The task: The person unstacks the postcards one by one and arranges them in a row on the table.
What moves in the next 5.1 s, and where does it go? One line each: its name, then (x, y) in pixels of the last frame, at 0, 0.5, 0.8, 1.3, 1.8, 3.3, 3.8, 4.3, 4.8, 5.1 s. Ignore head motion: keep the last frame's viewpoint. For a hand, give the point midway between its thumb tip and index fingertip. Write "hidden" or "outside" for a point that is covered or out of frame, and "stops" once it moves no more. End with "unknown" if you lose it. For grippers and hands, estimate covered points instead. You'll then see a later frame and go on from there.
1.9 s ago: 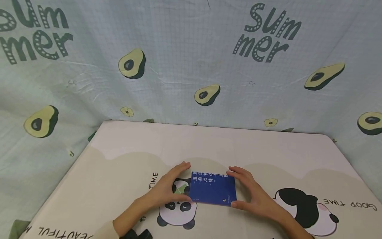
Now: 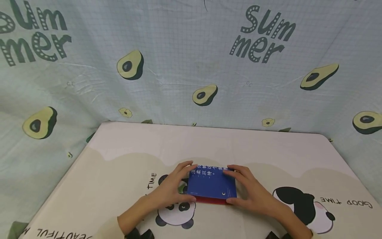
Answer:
blue postcard: (211, 182) (205, 172) (195, 165) (177, 159) (164, 151) (142, 148) (140, 149) stops
left hand: (195, 181) (185, 170) (177, 164) (162, 157) (151, 152) (131, 147) stops
right hand: (222, 186) (218, 177) (209, 171) (192, 164) (178, 157) (153, 151) stops

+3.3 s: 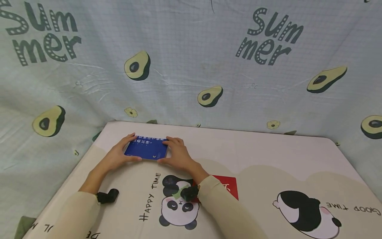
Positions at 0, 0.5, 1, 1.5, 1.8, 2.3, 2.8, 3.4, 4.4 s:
right hand: (158, 151) (156, 152) (156, 152) (156, 153) (156, 153) (156, 153) (155, 153) (155, 152) (170, 149)

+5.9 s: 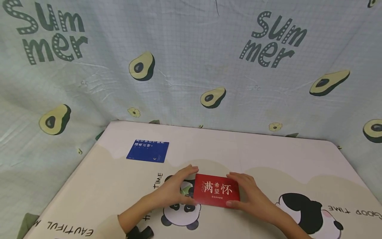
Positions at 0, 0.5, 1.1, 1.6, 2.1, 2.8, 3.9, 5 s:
red postcard with large characters: (217, 191) (219, 191) (218, 190) (219, 189) (220, 188) (221, 184) (215, 167) (196, 153)
left hand: (195, 185) (195, 187) (196, 188) (197, 188) (198, 188) (199, 185) (189, 170) (175, 156)
right hand: (223, 190) (224, 193) (225, 194) (225, 194) (224, 193) (225, 190) (218, 177) (202, 162)

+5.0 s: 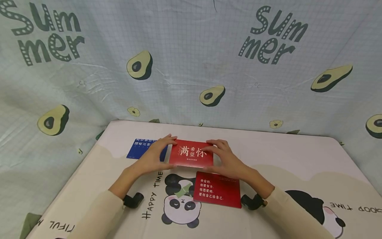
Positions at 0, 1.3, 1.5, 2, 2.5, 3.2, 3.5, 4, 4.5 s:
right hand: (201, 161) (194, 160) stops

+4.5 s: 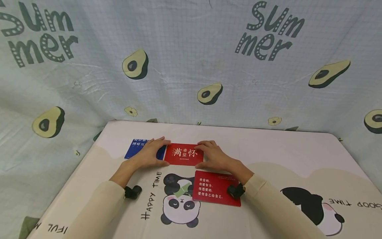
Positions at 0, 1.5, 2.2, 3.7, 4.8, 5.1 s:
right hand: (193, 158) (202, 159) (220, 179) (230, 193) (230, 191) (232, 189)

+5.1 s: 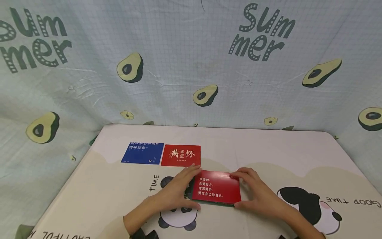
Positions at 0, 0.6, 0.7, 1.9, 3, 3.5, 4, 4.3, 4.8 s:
red postcard with lines of small text: (217, 187) (221, 176) (222, 173) (223, 157) stops
left hand: (199, 187) (202, 176) (203, 175) (206, 159) stops
right hand: (229, 190) (235, 179) (236, 176) (233, 160) stops

